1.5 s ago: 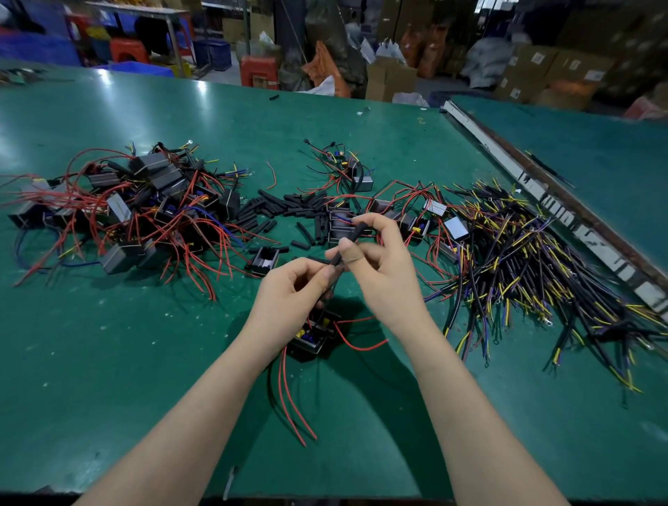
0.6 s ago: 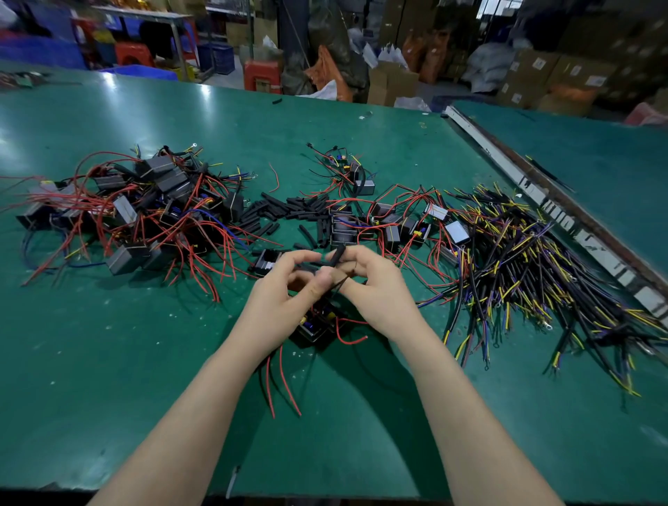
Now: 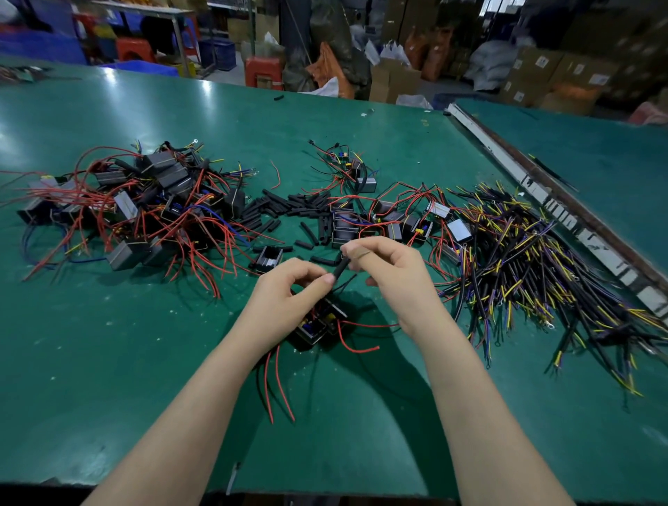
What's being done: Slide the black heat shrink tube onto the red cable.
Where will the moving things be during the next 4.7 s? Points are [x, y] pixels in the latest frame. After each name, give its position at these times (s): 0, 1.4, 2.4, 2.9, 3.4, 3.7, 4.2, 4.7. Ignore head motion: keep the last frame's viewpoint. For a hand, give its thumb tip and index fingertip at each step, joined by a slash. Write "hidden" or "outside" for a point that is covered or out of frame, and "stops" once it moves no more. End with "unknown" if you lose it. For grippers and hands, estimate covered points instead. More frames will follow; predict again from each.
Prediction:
black modules with red wires: [318, 323] [308, 349] [314, 339] [315, 342] [308, 343] [311, 334] [312, 337] [327, 330]
black heat shrink tube: [341, 266] hidden [321, 273] [320, 275] [308, 263] [307, 271] [307, 283] [325, 264]
black heat shrink tube: hidden hidden [375, 259] [369, 268] [338, 285] [341, 284] [344, 283] [348, 282]
left hand: [331, 276]/[334, 282] [331, 283]/[311, 269] [344, 294]/[359, 297] [347, 296]/[359, 298] [354, 300]/[338, 299] [320, 260]/[341, 284] [338, 280]/[343, 284] [356, 291]/[358, 298]
right hand: [349, 247]/[342, 247] [323, 260]/[310, 254] [391, 236]/[396, 228] [378, 247]/[385, 230] [345, 268]/[366, 245] [307, 295]/[332, 254] [333, 286]/[332, 265] [359, 261]/[362, 263]

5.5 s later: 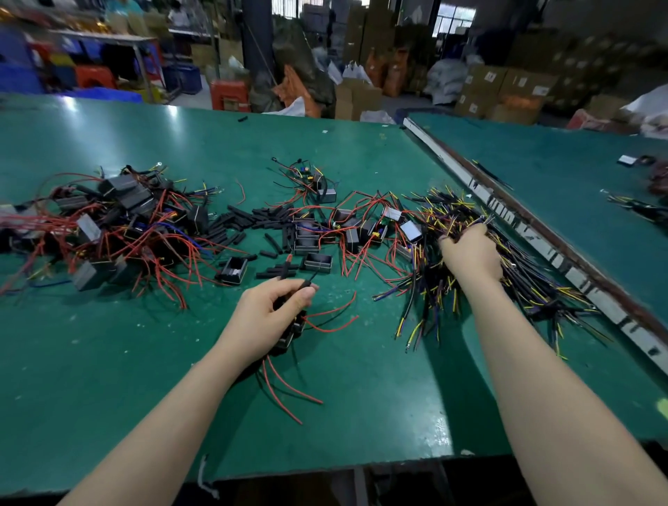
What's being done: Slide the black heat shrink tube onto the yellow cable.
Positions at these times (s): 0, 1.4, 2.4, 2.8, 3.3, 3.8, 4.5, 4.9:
black modules with red wires: [289, 332] [281, 332] [281, 335] [282, 334] [276, 338] [275, 339] [277, 342] [282, 343]
black heat shrink tube: [284, 272] [280, 273] [282, 281] [281, 282] [268, 281] [268, 281] [277, 285] [279, 283]
black heat shrink tube: [305, 285] [301, 293] [286, 311] [283, 302] [280, 291] [276, 280] [284, 284] [286, 283]
black sleeved cable with yellow and purple wires: hidden [346, 245] [382, 240] [381, 244] [369, 245] [363, 249] [348, 251] [330, 263]
left hand: [311, 290]/[319, 287] [292, 273]/[295, 279] [307, 280]/[303, 289] [307, 277]/[312, 279] [303, 273]/[302, 262] [297, 271]/[297, 265] [299, 278]/[295, 292] [299, 275]/[290, 293]
right hand: [448, 240]/[471, 237] [324, 252]/[327, 248] [340, 242]/[345, 250] [340, 240]/[337, 251] [331, 242]/[331, 251] [323, 252]/[324, 259] [313, 261]/[315, 265] [313, 262]/[308, 270]

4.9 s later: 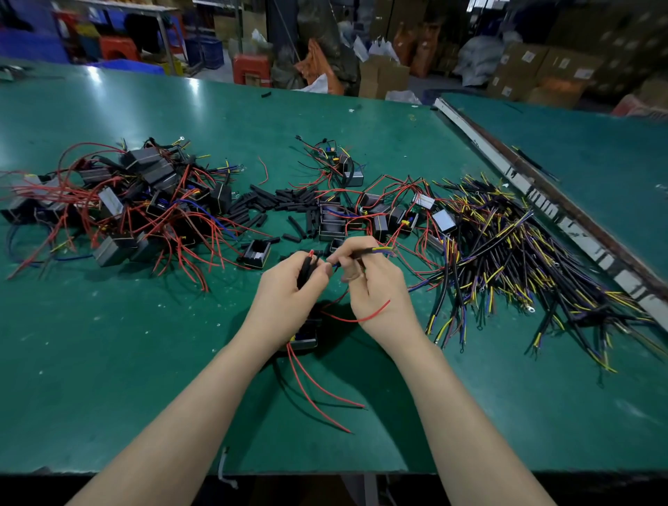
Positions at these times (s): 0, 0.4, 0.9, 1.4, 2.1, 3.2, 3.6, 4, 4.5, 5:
black modules with red wires: [306, 334] [307, 337] [303, 332] [304, 333] [296, 341] [293, 345] [293, 344] [294, 343] [289, 344] [295, 343]
black heat shrink tube: [312, 270] [322, 272] [310, 289] [315, 297] hidden [299, 306] [300, 307] [305, 293] [310, 276] [305, 273]
black sleeved cable with yellow and purple wires: [360, 252] [355, 250] [400, 230] [402, 232] [377, 232] [388, 249] [391, 248] [389, 252] [388, 257] [388, 241]
left hand: [327, 263]/[316, 281] [335, 271]/[323, 287] [314, 250]/[332, 253] [331, 262]/[332, 261] [341, 274]/[336, 275] [335, 266]/[338, 292] [338, 269]/[331, 284] [339, 271]/[341, 291] [340, 280]/[338, 288] [345, 283]/[329, 283]
right hand: [343, 250]/[336, 258] [345, 262]/[335, 259] [348, 250]/[365, 240] [351, 252]/[371, 241] [341, 264]/[345, 241] [341, 257]/[356, 246] [342, 259]/[361, 247] [339, 259]/[357, 246] [341, 263]/[358, 252] [335, 259]/[362, 246]

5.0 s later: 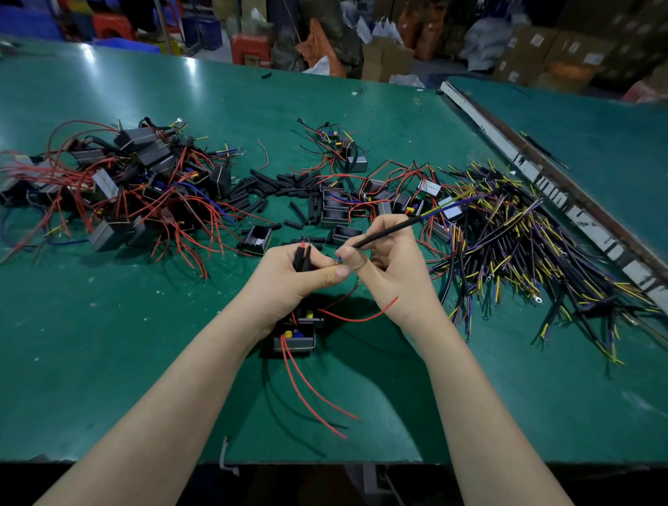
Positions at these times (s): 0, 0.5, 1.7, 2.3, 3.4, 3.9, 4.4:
black heat shrink tube: [307, 261] [317, 263] [307, 295] hidden hidden hidden [308, 290]
black sleeved cable with yellow and purple wires: [395, 228] [409, 228] [400, 214] [393, 218] stops
left hand: [349, 272]/[333, 272] [349, 265]/[354, 258] [339, 257]/[335, 255] [325, 245]/[328, 252] [336, 254]/[343, 241] [336, 256]/[340, 245] [327, 252]/[344, 244]
right hand: [339, 247]/[367, 233] [357, 234]/[386, 228] [350, 232]/[374, 226] [343, 239]/[366, 234] [346, 247]/[362, 237] stops

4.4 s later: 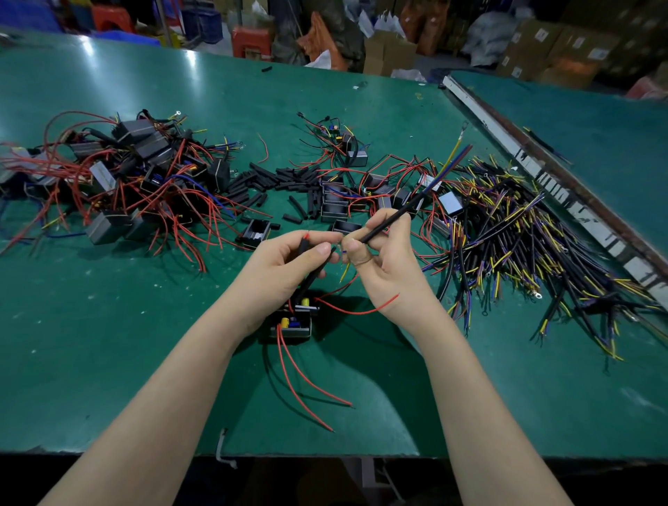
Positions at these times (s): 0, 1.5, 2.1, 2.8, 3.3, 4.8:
black modules with red wires: [292, 320] [283, 332] [295, 322] [283, 336] [307, 320] [293, 323]
black heat shrink tube: [303, 248] [313, 271] [298, 257] [311, 272] [307, 253] [303, 260]
black heat shrink tube: [307, 285] hidden hidden hidden hidden [310, 263]
black sleeved cable with yellow and purple wires: [395, 217] [370, 238] [381, 230] [377, 233] [389, 221] [384, 221]
left hand: [326, 247]/[343, 239] [333, 273]/[333, 280] [321, 247]/[324, 253] [337, 277]/[337, 288] [329, 242]/[334, 247] [332, 262]/[335, 251]
right hand: [348, 239]/[365, 231] [339, 255]/[338, 248] [331, 250]/[344, 246] [337, 257]/[344, 250] [340, 241]/[351, 237] [352, 227]/[358, 233]

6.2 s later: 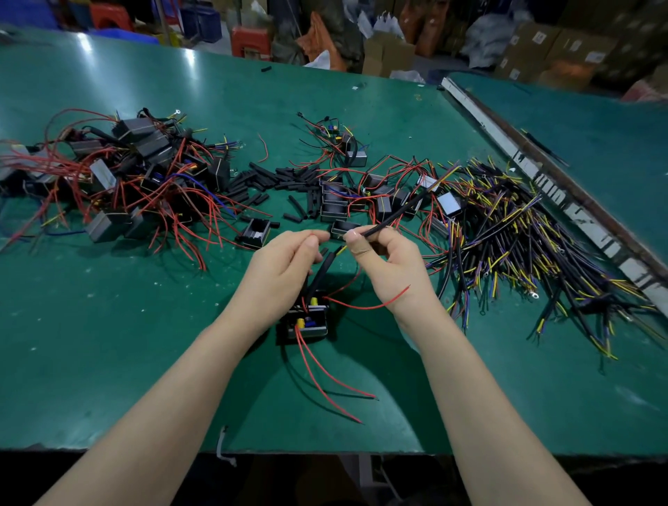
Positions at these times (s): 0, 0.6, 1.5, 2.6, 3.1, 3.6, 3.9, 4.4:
black modules with red wires: [306, 320] [304, 326] [306, 325] [301, 324] [299, 329] [303, 325] [299, 332] [302, 327]
black heat shrink tube: [323, 270] [319, 284] [319, 285] [318, 277] [318, 279] [319, 277] [320, 277] hidden
left hand: [311, 239]/[330, 242] [332, 251]/[341, 242] [338, 254]/[326, 241] [327, 244]/[332, 249] stops
right hand: [346, 232]/[346, 239] [338, 238]/[336, 242] [338, 240]/[340, 243] [341, 237]/[340, 239] [336, 237]/[331, 240] [340, 235]/[338, 238] [336, 240]/[334, 243] [337, 235]/[338, 252]

